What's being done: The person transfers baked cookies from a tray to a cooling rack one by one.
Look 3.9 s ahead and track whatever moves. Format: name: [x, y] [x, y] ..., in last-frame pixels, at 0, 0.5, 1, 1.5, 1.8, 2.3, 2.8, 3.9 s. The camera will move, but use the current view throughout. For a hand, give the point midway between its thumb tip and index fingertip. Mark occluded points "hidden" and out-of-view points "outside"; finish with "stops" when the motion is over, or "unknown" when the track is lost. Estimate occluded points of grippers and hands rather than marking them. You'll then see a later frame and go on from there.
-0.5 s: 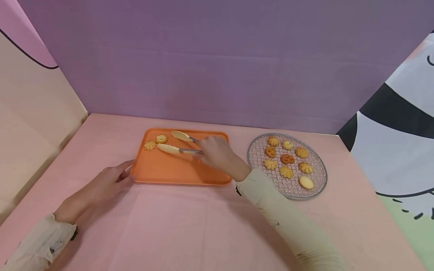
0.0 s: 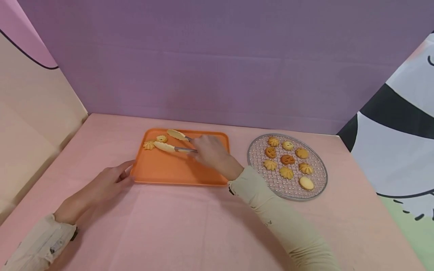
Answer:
metal tongs with cream tips: [179, 145] [181, 144] [185, 144] [193, 146] [202, 148] [219, 155] [231, 160] hidden
pale round swirl cookie: [161, 139] [164, 136] [167, 137] [174, 137] [181, 139] [196, 143] [206, 146] hidden
right hand: [200, 153] [202, 152] [202, 149] [211, 149] [220, 151] [237, 160] [248, 167] unknown

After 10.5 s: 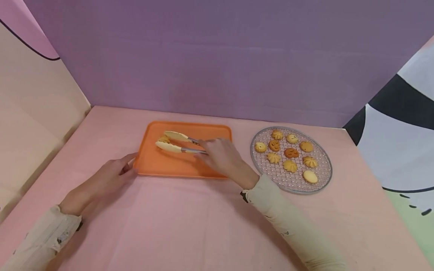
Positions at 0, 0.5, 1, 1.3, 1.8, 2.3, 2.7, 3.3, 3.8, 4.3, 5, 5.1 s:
metal tongs with cream tips: [184, 146] [197, 154] [212, 160] [222, 162] [245, 168] [268, 174] [287, 179] [303, 189] [304, 190] [305, 191] [288, 195] [283, 197]
golden flower-shaped cookie: [163, 140] [176, 148] [189, 150] [198, 152] [219, 155] [240, 156] [259, 159] [275, 168] [276, 171] stops
right hand: [205, 149] [218, 157] [233, 162] [243, 165] [265, 172] [289, 181] [307, 188] [323, 199] [324, 200] [326, 201] [309, 200] [304, 200]

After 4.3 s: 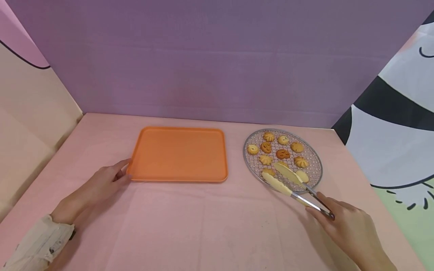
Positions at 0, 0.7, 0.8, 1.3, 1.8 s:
metal tongs with cream tips: [296, 190] [281, 194] [276, 197] [257, 198] hidden
right hand: [317, 199] [301, 199] [296, 199] [276, 196] unknown

